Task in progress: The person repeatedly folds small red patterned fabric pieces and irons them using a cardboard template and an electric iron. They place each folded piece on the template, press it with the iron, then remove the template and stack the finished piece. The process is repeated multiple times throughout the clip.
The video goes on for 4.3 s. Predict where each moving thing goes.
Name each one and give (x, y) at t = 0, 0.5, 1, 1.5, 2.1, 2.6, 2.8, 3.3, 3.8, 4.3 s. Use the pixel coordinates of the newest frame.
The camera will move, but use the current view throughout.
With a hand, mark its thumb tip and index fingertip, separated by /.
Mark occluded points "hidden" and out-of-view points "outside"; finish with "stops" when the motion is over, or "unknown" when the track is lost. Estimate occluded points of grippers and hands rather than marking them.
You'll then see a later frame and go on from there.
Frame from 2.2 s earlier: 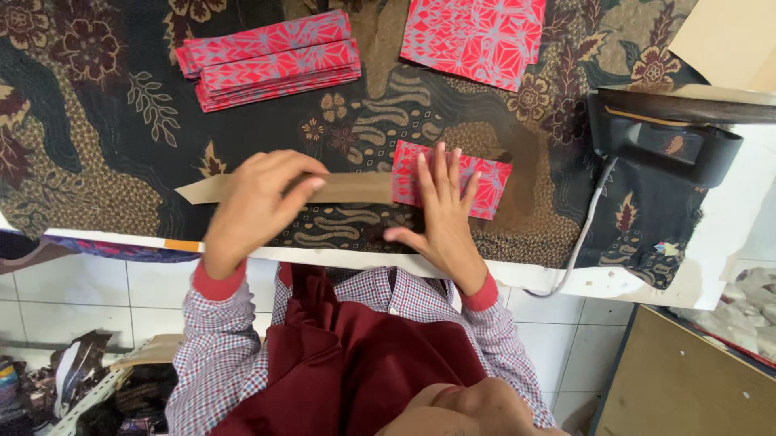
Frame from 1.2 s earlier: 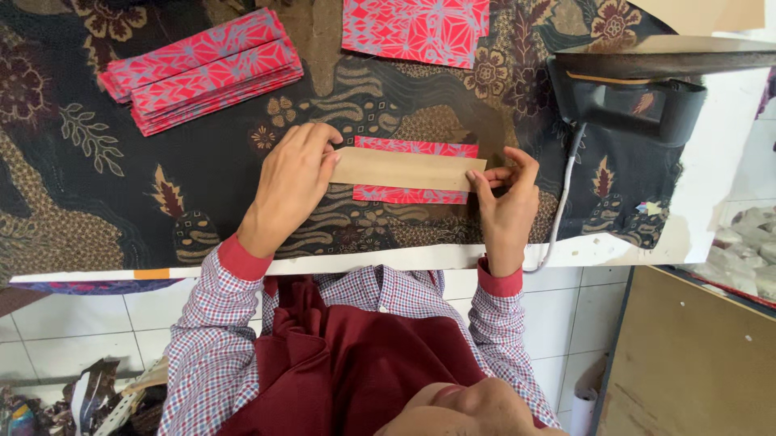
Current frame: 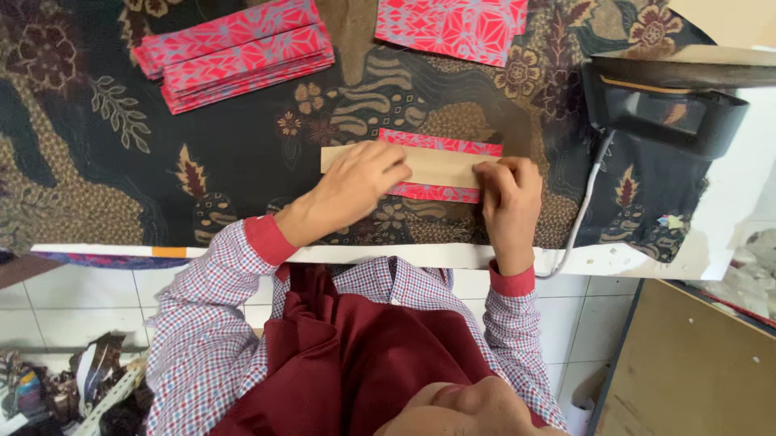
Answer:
brown cardboard template strip: (418, 165) (421, 165) (422, 162) (430, 165) (409, 165) (415, 166) (384, 162) (407, 166) stops
electric iron: (673, 99) (673, 99) (673, 99) (673, 99) (673, 99) (567, 180) (509, 206) (483, 164) (445, 130) (489, 216)
red patterned fabric piece: (439, 166) (445, 163) (443, 165) (451, 170) (455, 170) (460, 169) (458, 171) (416, 171) (421, 167) (426, 164)
left hand: (390, 183)/(406, 173) (410, 189)/(409, 173) (406, 174)/(415, 158) (414, 170)/(442, 153) (441, 177)/(465, 152) (442, 177)/(465, 151) (446, 176)/(465, 151) (390, 191)/(387, 169) (388, 191)/(373, 167) (385, 181)/(373, 163)
right hand: (488, 176)/(483, 167) (469, 197)/(481, 178) (479, 182)/(489, 175) (481, 181)/(482, 152) (593, 156)/(655, 153) (583, 197)/(589, 193) (523, 219)/(537, 212) (474, 178)/(510, 164) (430, 139)/(468, 125) (481, 226)/(504, 212)

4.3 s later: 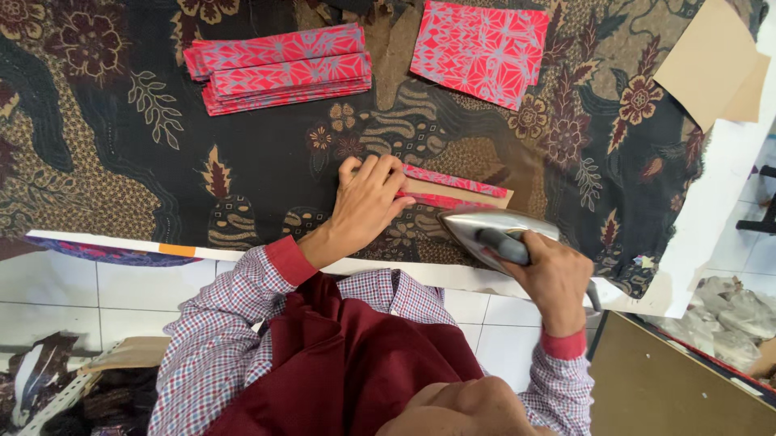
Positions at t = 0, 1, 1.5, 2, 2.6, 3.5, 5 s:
brown cardboard template strip: (427, 189) (419, 180) (426, 182) (418, 181) (240, 176) stops
electric iron: (507, 242) (490, 228) (658, 156) stops
left hand: (411, 202)/(403, 185) (386, 186)/(392, 153) (386, 173)/(392, 166) (378, 171)/(384, 161) (327, 171)/(329, 161) (441, 198)/(447, 188) (438, 188)/(452, 172)
right hand: (496, 251)/(519, 240) (474, 233)/(507, 229) (672, 175)/(646, 167) (494, 206)/(506, 207) (487, 199)/(490, 183) (476, 213)/(491, 191) (492, 190)/(502, 197)

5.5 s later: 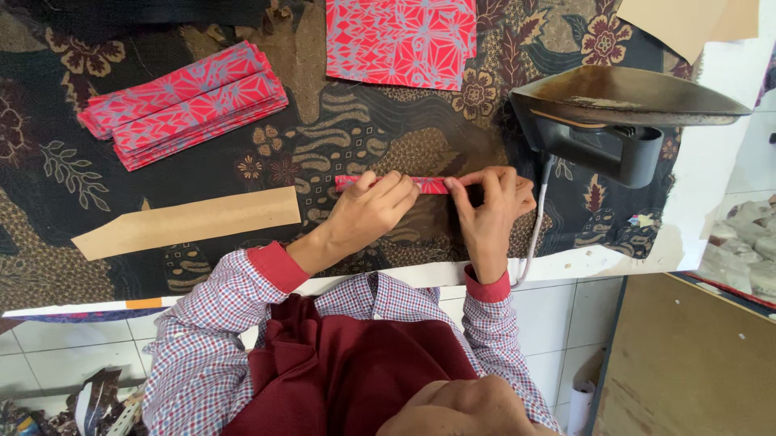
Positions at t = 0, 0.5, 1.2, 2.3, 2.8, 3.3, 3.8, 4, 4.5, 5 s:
electric iron: (609, 116) (607, 122) (467, 205) (460, 198) (416, 195) (370, 193) (439, 207) (439, 204) (430, 204) (432, 203)
red patterned fabric piece: (410, 185) (407, 187) (382, 191) (372, 186) (345, 185) (317, 198) (262, 223) (223, 241) stops
left hand: (401, 203)/(414, 188) (401, 205)/(413, 188) (357, 187)/(347, 178) (346, 184)/(331, 181) (338, 181)/(325, 177) (312, 177)/(319, 163) (356, 273)/(370, 235) outside/(367, 418) outside/(380, 418) outside
right hand: (450, 183)/(465, 187) (607, 156)/(628, 140) (461, 218)/(492, 205) (453, 215)/(487, 192) (417, 216)/(442, 194) (367, 209)/(408, 197) (438, 217)/(472, 205) (439, 210)/(480, 205) (432, 208)/(479, 208) (435, 208)/(482, 212)

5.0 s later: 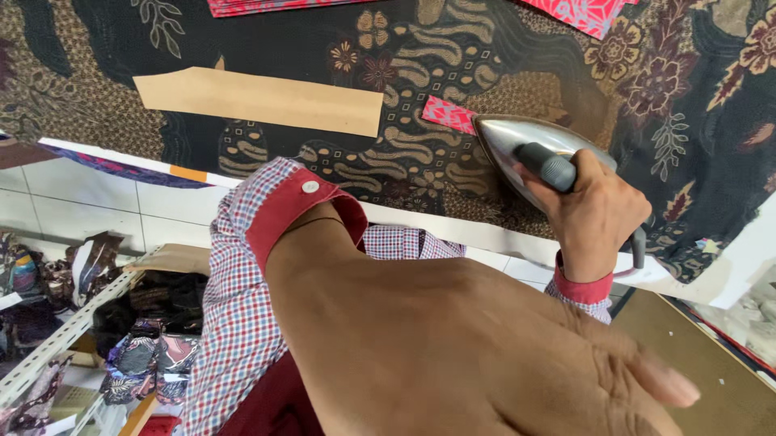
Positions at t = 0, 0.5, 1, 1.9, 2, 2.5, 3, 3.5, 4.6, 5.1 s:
electric iron: (543, 161) (542, 157) (539, 157) (548, 159) (575, 167) (771, 124) outside stops
red patterned fabric piece: (453, 116) (453, 116) (453, 116) (455, 118) (479, 128) (499, 135) (486, 146) outside hidden hidden
red patterned fabric piece: hidden hidden hidden hidden hidden hidden hidden hidden outside (557, 47)
left hand: outside (525, 432)/outside (504, 347)/(545, 350) (435, 107)/(444, 94) (445, 108)/(454, 95) (449, 108)/(460, 98) (437, 128)/(438, 121) outside outside (480, 57)/(486, 46)
right hand: (519, 169)/(572, 189) (520, 166)/(570, 184) (521, 168)/(569, 180) (507, 161)/(559, 165) (535, 169)/(583, 163) (755, 155)/(724, 147) (535, 156)/(542, 143) outside (560, 38)/outside (570, 104)/(577, 93)

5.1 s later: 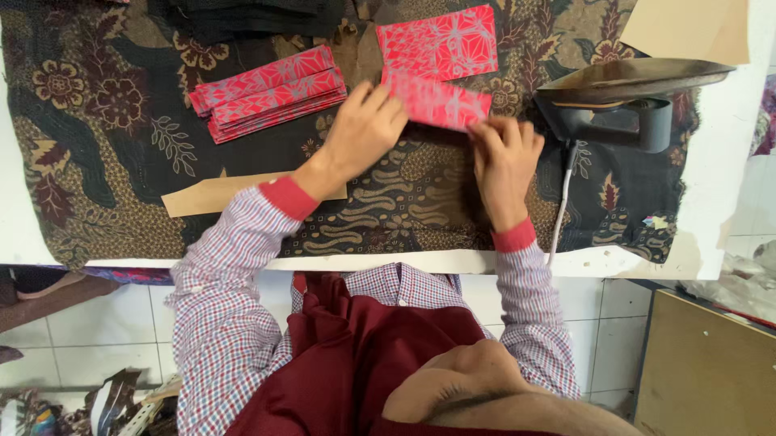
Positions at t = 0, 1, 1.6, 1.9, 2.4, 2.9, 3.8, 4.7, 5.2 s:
brown cardboard template strip: (236, 193) (366, 204) (401, 172) (397, 172) (405, 170) (412, 171) (414, 170) (391, 171) (400, 174)
red patterned fabric piece: (436, 102) (425, 175) (425, 175) (425, 175) (425, 175) (428, 168) (430, 173) (437, 175) (442, 177)
left hand: (393, 123)/(394, 115) (363, 204)/(362, 197) (354, 171)/(353, 157) (353, 171)/(352, 158) (368, 185)/(386, 170) (397, 199)/(401, 188) (396, 174)/(416, 148) (428, 186)/(448, 157) (424, 188)/(445, 167)
right hand: (474, 137)/(472, 127) (426, 223)/(432, 201) (472, 180)/(502, 166) (469, 181)/(500, 168) (467, 182)/(485, 171) (452, 206)/(464, 186) (462, 189)/(463, 148) (460, 189)/(462, 168) (550, 165)/(590, 162)

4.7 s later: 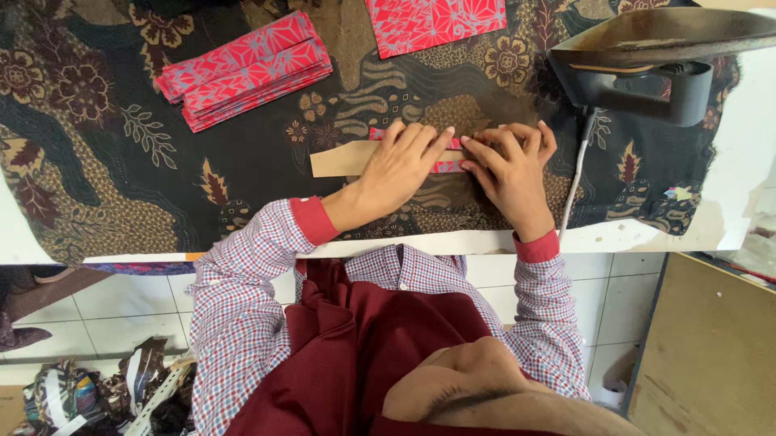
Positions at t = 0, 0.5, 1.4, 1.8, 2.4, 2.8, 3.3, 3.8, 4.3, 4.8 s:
brown cardboard template strip: (382, 157) (393, 159) (409, 163) (402, 164) (391, 167) (390, 165) (392, 170) (397, 162) (402, 160) (366, 154)
electric iron: (647, 63) (647, 63) (491, 176) (488, 172) (479, 148) (483, 147) (455, 131) (450, 112) (493, 189) (427, 181)
red patterned fabric piece: (436, 153) (443, 154) (432, 162) (419, 163) (412, 164) (414, 164) (422, 172) (424, 159) (426, 153) (426, 149)
left hand: (428, 164)/(449, 131) (425, 166)/(447, 142) (417, 156)/(423, 130) (384, 154)/(390, 144) (379, 154)/(372, 145) (368, 153)/(372, 139) (365, 167)/(367, 159) (384, 180)/(374, 170) (381, 173)/(371, 167) (342, 153)/(353, 141)
right hand: (464, 165)/(465, 141) (566, 132)/(614, 126) (497, 184)/(525, 182) (495, 181)/(524, 172) (483, 159)/(510, 141) (485, 157)/(510, 142) (442, 148)/(467, 124) (447, 127)/(471, 106) (483, 208)/(509, 187) (410, 192)/(442, 183)

